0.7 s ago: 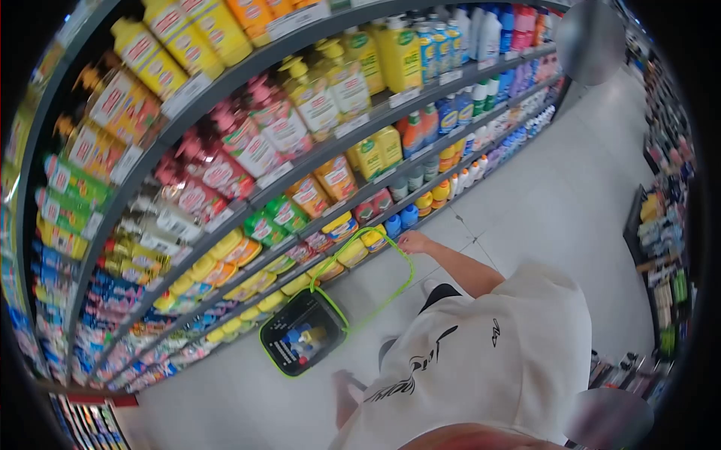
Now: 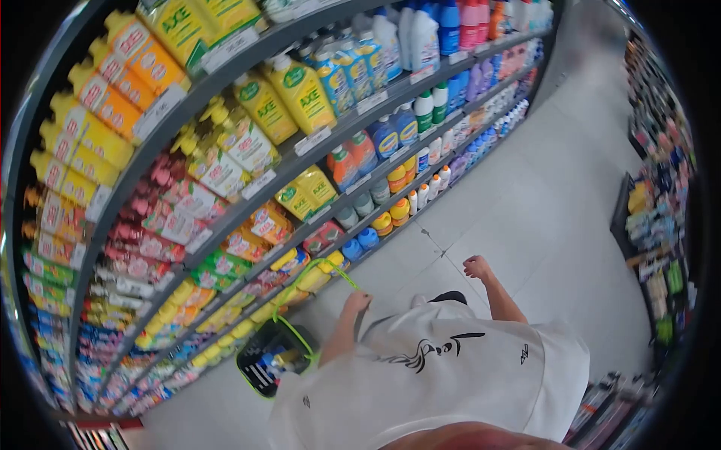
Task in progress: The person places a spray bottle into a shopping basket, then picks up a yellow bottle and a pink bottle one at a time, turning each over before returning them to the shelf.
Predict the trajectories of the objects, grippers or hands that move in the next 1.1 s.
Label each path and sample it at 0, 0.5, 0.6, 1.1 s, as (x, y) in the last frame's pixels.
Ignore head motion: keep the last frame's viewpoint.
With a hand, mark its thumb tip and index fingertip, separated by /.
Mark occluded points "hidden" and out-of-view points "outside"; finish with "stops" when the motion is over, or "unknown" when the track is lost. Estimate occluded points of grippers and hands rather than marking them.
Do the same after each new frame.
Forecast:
left hand: (372, 297)/(367, 303) (344, 325)/(343, 332) (344, 338)/(343, 344) (331, 371)/(330, 371)
right hand: (462, 264)/(463, 265) (424, 246)/(425, 246) (411, 247)/(412, 246) (343, 264)/(343, 262)

